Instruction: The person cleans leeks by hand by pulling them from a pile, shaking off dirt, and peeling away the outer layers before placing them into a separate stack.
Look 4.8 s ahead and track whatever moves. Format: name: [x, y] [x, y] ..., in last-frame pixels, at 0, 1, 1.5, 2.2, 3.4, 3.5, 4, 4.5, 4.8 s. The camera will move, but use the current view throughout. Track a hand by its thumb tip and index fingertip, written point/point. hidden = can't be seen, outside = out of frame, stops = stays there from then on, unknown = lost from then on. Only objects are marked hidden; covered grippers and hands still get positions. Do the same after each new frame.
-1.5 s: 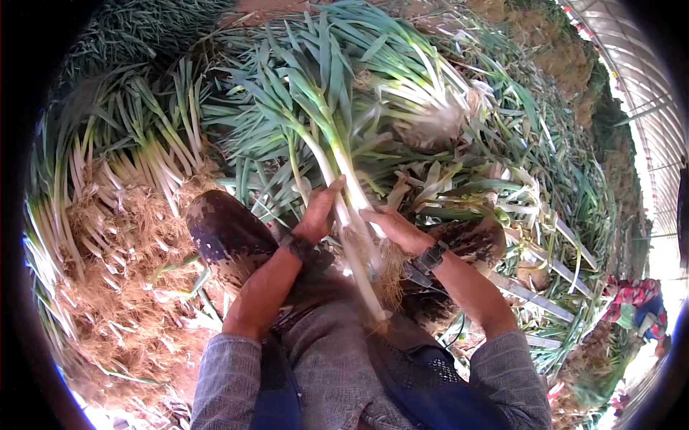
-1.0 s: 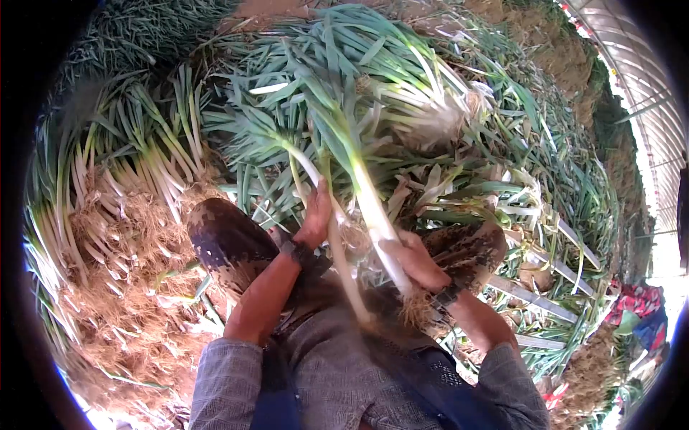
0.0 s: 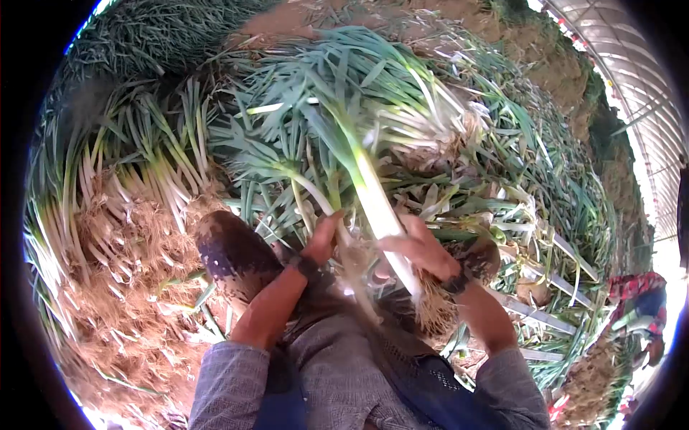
bunch of thick leeks: [361, 183] [328, 193] [325, 178] [338, 185] [159, 70] hidden hidden hidden hidden
left hand: [342, 207]/[345, 211] [350, 225]/[352, 226] [329, 188]/[335, 193] [335, 224]/[345, 220] [145, 222]/[125, 180] [52, 201]/[51, 179] [63, 235]/[48, 234] [216, 93]/[223, 92] [325, 110]/[331, 111]
right hand: [380, 241]/[375, 223] [342, 278]/[351, 254] [434, 265]/[424, 263] [367, 140]/[367, 136] [140, 188]/[116, 78] [104, 208]/[79, 114] [342, 176]/[345, 158] [396, 154]/[394, 156] [413, 119]/[413, 113]

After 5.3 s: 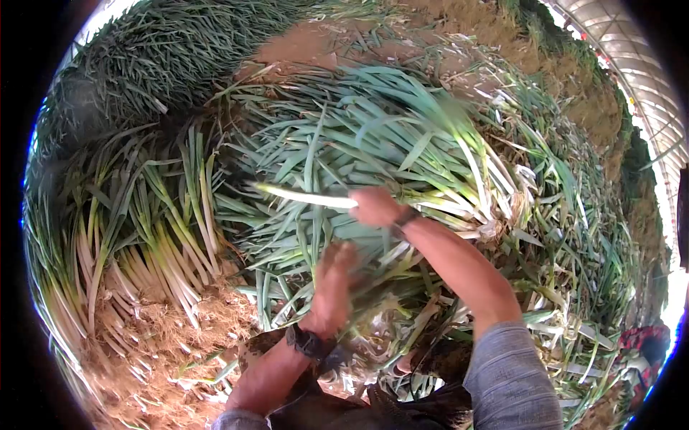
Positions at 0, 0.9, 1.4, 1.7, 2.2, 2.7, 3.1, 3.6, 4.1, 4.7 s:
bunch of leeks with one trimmed stalk: [321, 200] [244, 253] [293, 270] [314, 270] [340, 275] [326, 266] [345, 264] [357, 259] [316, 255] [327, 267]
left hand: [346, 244]/[352, 243] [294, 268]/[301, 276] [323, 279]/[329, 282] [334, 271]/[342, 275] [366, 281]/[369, 284] [354, 268]/[350, 275] [371, 258]/[372, 266] [368, 241]/[371, 245] [316, 226]/[319, 230] [347, 254]/[348, 257]
right hand: [352, 206]/[351, 200] [327, 307]/[329, 294] [329, 301]/[320, 283] [365, 356]/[359, 346] [444, 320]/[446, 317] [475, 194]/[484, 179] [430, 237]/[432, 218] [433, 340]/[440, 333] [581, 316]/[584, 301] [473, 217]/[481, 188]

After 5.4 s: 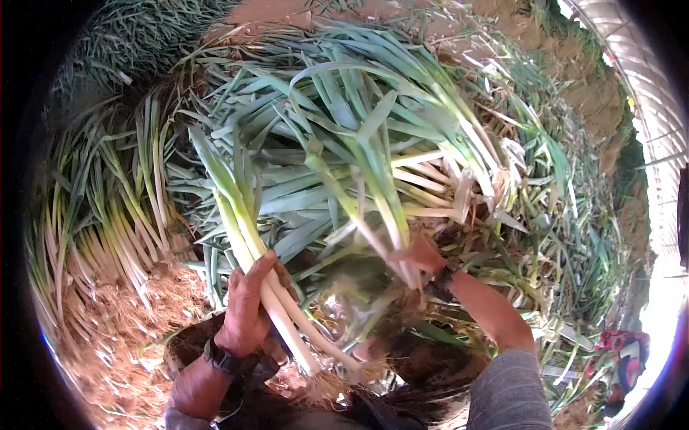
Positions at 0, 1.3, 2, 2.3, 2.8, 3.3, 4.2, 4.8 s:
bunch of leeks with one trimmed stalk: [255, 263] [232, 308] [249, 336] [262, 281] [232, 356] [241, 343] [247, 327] [233, 346]
left hand: [268, 253]/[274, 262] [239, 317]/[276, 307] [255, 290]/[253, 278] [249, 268]/[249, 256] [234, 316]/[250, 301] [252, 331]/[258, 319] [261, 328]/[269, 321] [243, 328]/[256, 324]
right hand: [386, 256]/[388, 239] [262, 386]/[263, 352] outside/[307, 419] outside [278, 429]/[271, 413] [292, 397]/[306, 396] [309, 394]/[304, 382] [308, 423]/[303, 413]

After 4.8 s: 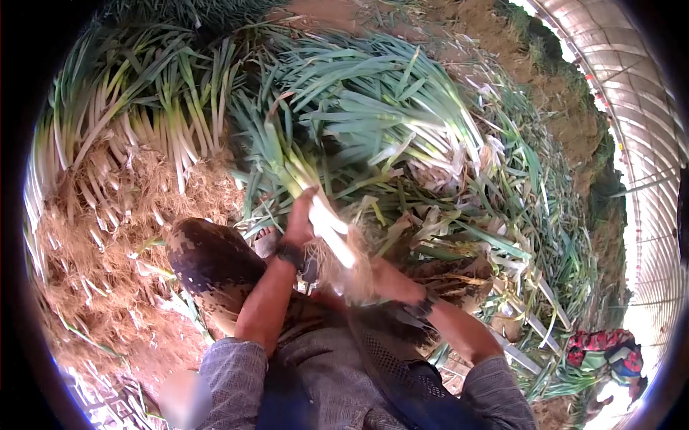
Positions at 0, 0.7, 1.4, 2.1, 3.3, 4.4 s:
bunch of leeks with one trimmed stalk: [304, 191] [309, 172] [307, 183] [323, 206] stops
left hand: [313, 183]/[322, 186] [319, 157]/[324, 160] [322, 178]/[322, 182] [353, 236]/[338, 235] [345, 237]/[337, 233] [350, 242]/[332, 225]
right hand: [354, 282]/[347, 274] [375, 285]/[375, 277] [377, 325]/[379, 322] [318, 181]/[326, 177] [310, 210]/[315, 202] [310, 218]/[310, 214]

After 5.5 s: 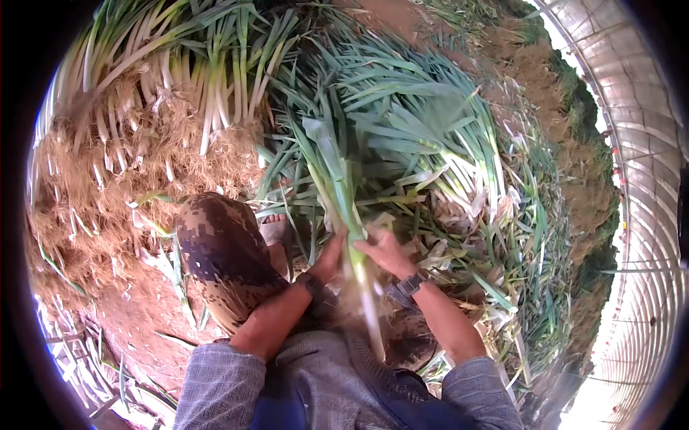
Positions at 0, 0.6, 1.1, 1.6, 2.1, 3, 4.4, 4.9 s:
bunch of leeks with one trimmed stalk: [344, 220] [348, 224] [348, 217] [344, 215] [355, 213] [335, 203] [426, 243] hidden
long outer leek leaf: hidden [358, 228] [357, 251] [593, 309] hidden hidden hidden hidden
left hand: [342, 219]/[358, 225] [347, 218]/[359, 221] [355, 233]/[355, 222] [353, 209]/[347, 210] [351, 189]/[351, 195] [356, 226]/[357, 229] [336, 267]/[345, 223] unknown
right hand: [356, 241]/[354, 230] [364, 257]/[362, 238] [366, 281]/[363, 270] [581, 320]/[587, 306] [410, 324]/[415, 310] [364, 235]/[365, 229] [459, 239]/[434, 209] [327, 143]/[343, 104]

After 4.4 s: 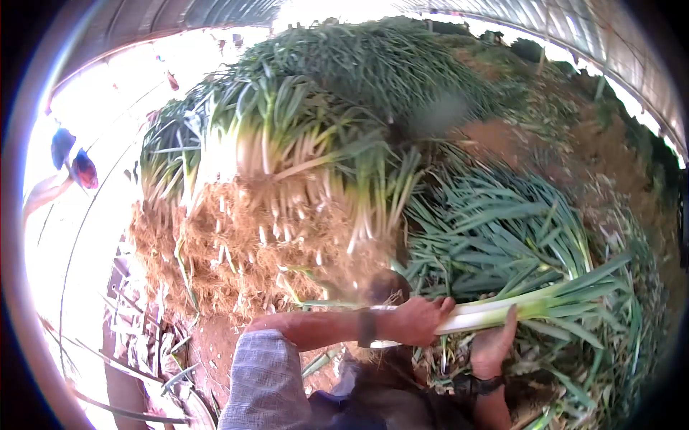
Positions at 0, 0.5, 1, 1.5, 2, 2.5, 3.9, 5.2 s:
bunch of leeks with one trimmed stalk: [495, 312] [196, 98] hidden hidden hidden hidden hidden hidden
bunch of leafy unpeeled leeks: hidden hidden hidden [576, 277] [576, 277] [572, 279] [555, 272] [532, 264]
left hand: [434, 328]/[445, 299] [197, 137]/[182, 133] [317, 199]/[300, 186] [510, 259]/[508, 258] [512, 277]/[512, 274] [511, 300]/[511, 293] [500, 323]/[502, 315] [506, 270]/[509, 285]
right hand: [514, 304]/[502, 289] [438, 248]/[449, 226] [495, 283]/[497, 280] [582, 302]/[586, 298] [580, 287]/[594, 271] [577, 290]/[587, 278] [555, 277]/[567, 267] [547, 286]/[543, 287]

